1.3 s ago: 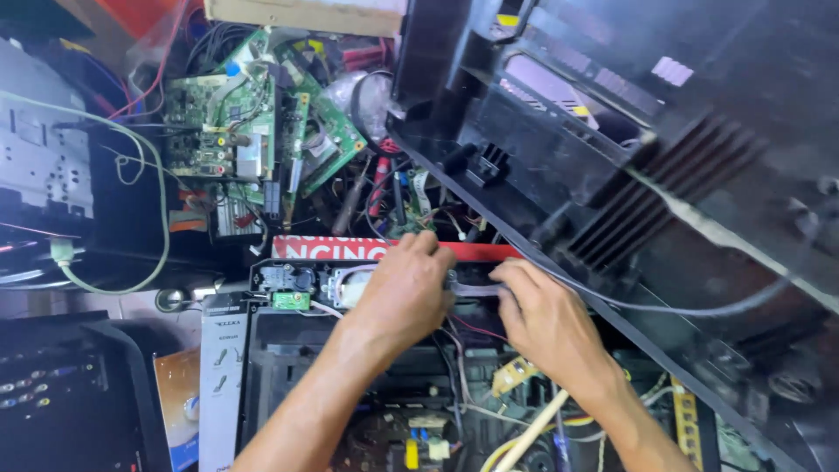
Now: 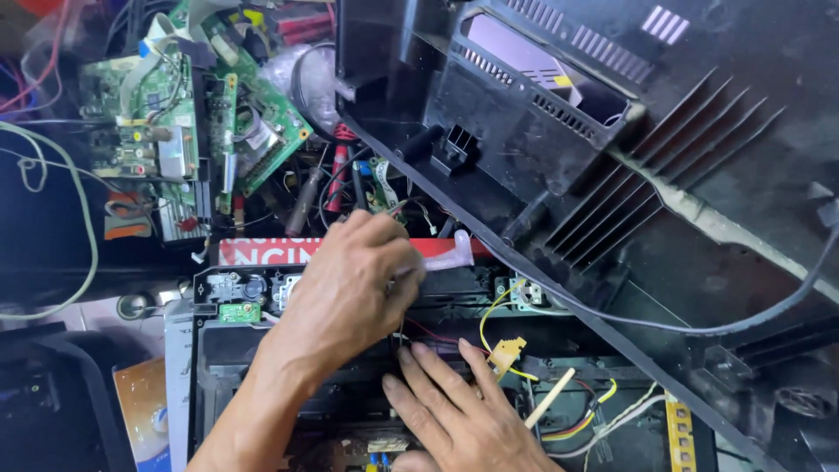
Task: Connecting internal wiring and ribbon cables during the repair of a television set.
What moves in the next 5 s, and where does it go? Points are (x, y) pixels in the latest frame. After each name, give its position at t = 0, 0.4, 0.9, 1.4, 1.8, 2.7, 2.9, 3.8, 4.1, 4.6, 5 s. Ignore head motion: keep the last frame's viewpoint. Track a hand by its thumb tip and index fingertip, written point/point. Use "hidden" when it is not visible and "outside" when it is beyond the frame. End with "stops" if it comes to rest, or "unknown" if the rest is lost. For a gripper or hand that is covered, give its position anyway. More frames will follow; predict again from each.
translucent plastic bracket: (440, 258) (475, 344) (404, 204) (461, 281) (467, 279) (458, 313) (454, 313) (452, 272) (451, 282) (455, 283) (460, 289)
left hand: (419, 274)/(416, 277) (455, 349)/(437, 358) (390, 228)/(390, 241) (451, 293)/(436, 298) (453, 290)/(432, 300) (438, 316)/(419, 323) (434, 319)/(415, 328) (417, 279)/(412, 302) (425, 284)/(412, 304) (429, 283)/(417, 306) (419, 301)/(425, 308)
right hand: (386, 456)/(387, 380) (390, 464)/(394, 390) outside/(394, 381) outside/(395, 385) outside/(396, 388) outside/(397, 391) outside/(396, 392) outside/(393, 384) outside/(398, 389) (537, 404)/(521, 363) (419, 468)/(414, 416)

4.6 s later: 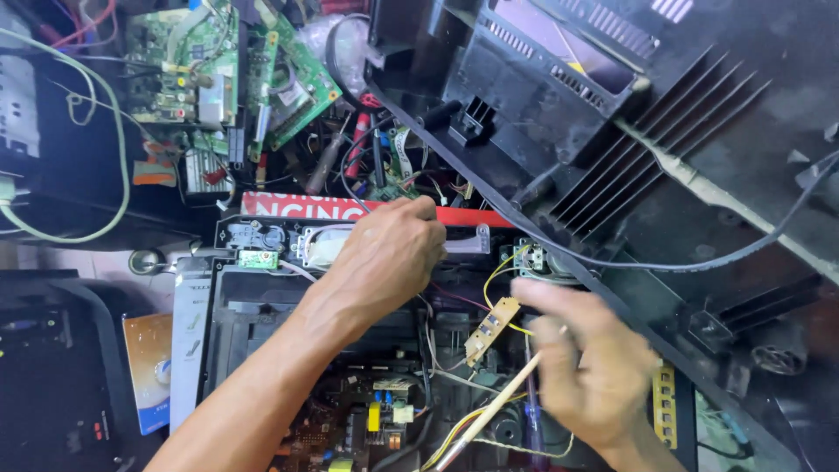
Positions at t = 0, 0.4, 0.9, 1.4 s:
left hand: (437, 243)/(425, 263) (427, 261)/(432, 268) (433, 257)/(432, 267) (436, 259)/(436, 241)
right hand: (536, 326)/(524, 293) (421, 393)/(419, 349) (418, 388)/(418, 348) (416, 386)/(417, 350)

